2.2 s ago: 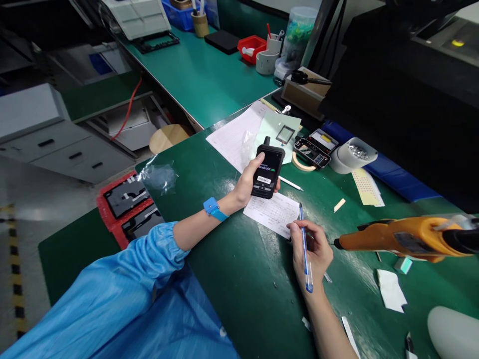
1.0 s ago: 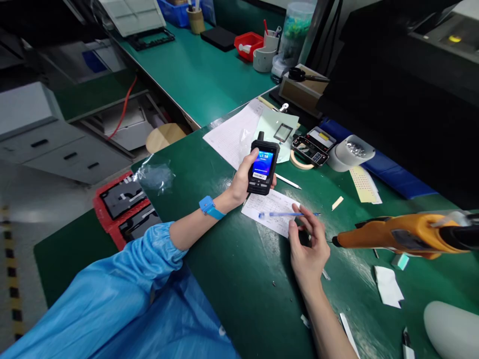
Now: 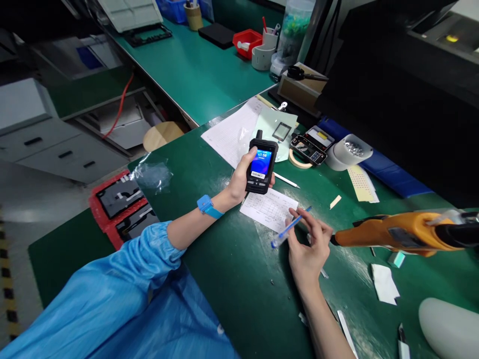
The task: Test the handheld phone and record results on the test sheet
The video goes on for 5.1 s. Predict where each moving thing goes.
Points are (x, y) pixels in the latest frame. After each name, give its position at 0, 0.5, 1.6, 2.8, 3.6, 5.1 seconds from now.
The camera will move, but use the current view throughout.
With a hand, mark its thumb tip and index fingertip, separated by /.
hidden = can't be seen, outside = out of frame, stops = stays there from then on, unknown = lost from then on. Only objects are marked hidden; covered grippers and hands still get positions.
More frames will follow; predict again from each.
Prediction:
black handheld phone with antenna: (261, 166) (261, 165) (266, 172) (276, 185) stops
blue ballpoint pen: (290, 227) (294, 228) (300, 253) (305, 255) (299, 256) (303, 253)
left hand: (258, 137)/(273, 165) (258, 138)/(275, 164) (266, 143)/(276, 175) (280, 159)/(280, 196) (282, 161)/(281, 196) (286, 163)/(284, 198)
right hand: (289, 219)/(295, 210) (294, 220)/(298, 208) (282, 222)/(284, 230) (281, 224)/(290, 241) stops

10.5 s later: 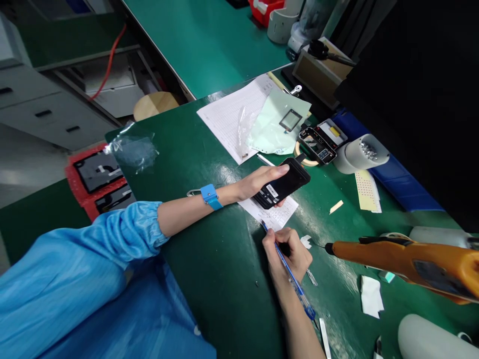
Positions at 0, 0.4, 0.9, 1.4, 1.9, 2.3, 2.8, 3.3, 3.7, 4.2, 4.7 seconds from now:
black handheld phone with antenna: (282, 183) (282, 184) (281, 182) (280, 183) (280, 183) (278, 176) (279, 176) (279, 177) (279, 180) (278, 177) (277, 174)
blue ballpoint pen: (288, 269) (289, 267) (291, 265) (293, 263) (289, 263) (288, 264) (296, 268) (308, 266) (312, 266) (314, 270) (306, 253)
left hand: (293, 160)/(282, 203) (297, 162)/(281, 203) (296, 162)/(281, 202) (297, 159)/(281, 202) (297, 159)/(281, 201) (288, 146)/(288, 188) (288, 145)/(296, 184) (290, 149)/(296, 184) (288, 151)/(296, 189) (286, 148)/(293, 182) (285, 148)/(286, 181)
right hand: (270, 229)/(273, 249) (271, 227)/(275, 247) (272, 225)/(277, 246) (274, 224)/(279, 245) (271, 224)/(276, 245) (271, 225)/(275, 246) (276, 228)/(279, 250) (287, 225)/(286, 248) (293, 222)/(283, 249) (306, 226)/(282, 239) (301, 225)/(299, 220)

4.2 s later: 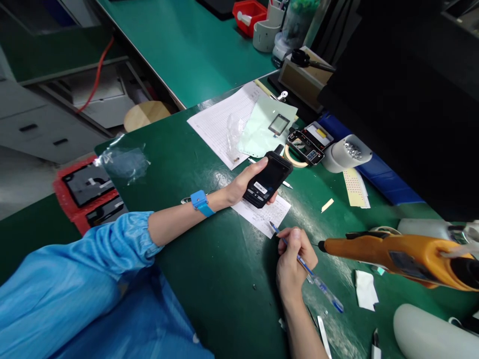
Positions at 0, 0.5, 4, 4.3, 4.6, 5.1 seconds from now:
black handheld phone with antenna: (267, 179) (266, 177) (265, 174) (264, 172) (266, 167) (267, 168)
blue ballpoint pen: (306, 267) (299, 252) hidden hidden (318, 337) (306, 254)
left hand: (272, 152)/(283, 184) (272, 152)/(276, 184) (268, 152)/(278, 172) (268, 149)/(274, 171) (280, 174)/(275, 170) (277, 191)/(277, 177)
right hand: (296, 226)/(276, 240) (293, 224)/(292, 220) unknown

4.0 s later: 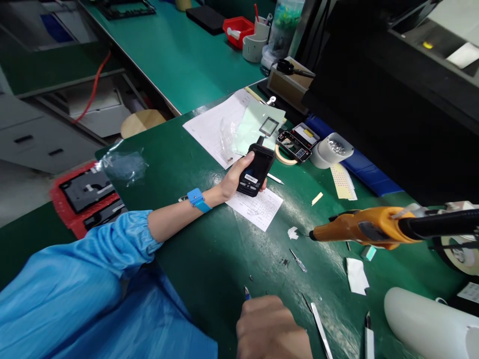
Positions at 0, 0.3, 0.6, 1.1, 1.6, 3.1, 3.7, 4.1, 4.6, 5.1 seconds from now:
black handheld phone with antenna: (256, 170) (254, 167) (256, 162) (257, 163) (261, 171) (263, 178) (272, 204) (271, 199) (273, 200) (276, 200)
blue ballpoint pen: hidden hidden (300, 295) (296, 240) (294, 232) (292, 231) (299, 238) (294, 240) (278, 243) (285, 238)
left hand: (257, 148)/(269, 168) (256, 146)/(265, 167) (268, 167)/(265, 166) (267, 183)/(267, 171) (270, 190)/(270, 165) (270, 196)/(273, 163) (265, 226)/(291, 189) (269, 219)/(289, 177) (263, 222)/(290, 181) (265, 225)/(291, 186)

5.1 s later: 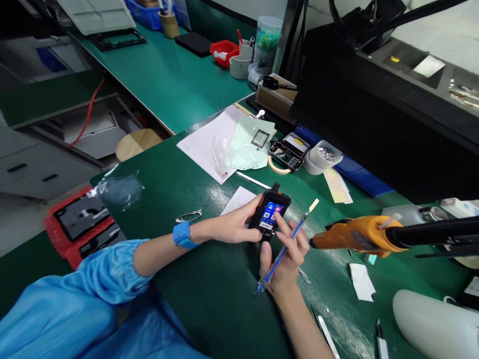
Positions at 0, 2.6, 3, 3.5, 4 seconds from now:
black handheld phone with antenna: (271, 212) (267, 202) (264, 210) stops
blue ballpoint pen: (283, 251) (285, 240) (283, 251) stops
left hand: (263, 239)/(285, 196) (280, 228)/(281, 195) (270, 228)/(277, 195) stops
right hand: (266, 241)/(269, 238) (255, 234)/(266, 223) (258, 236)/(274, 229) stops

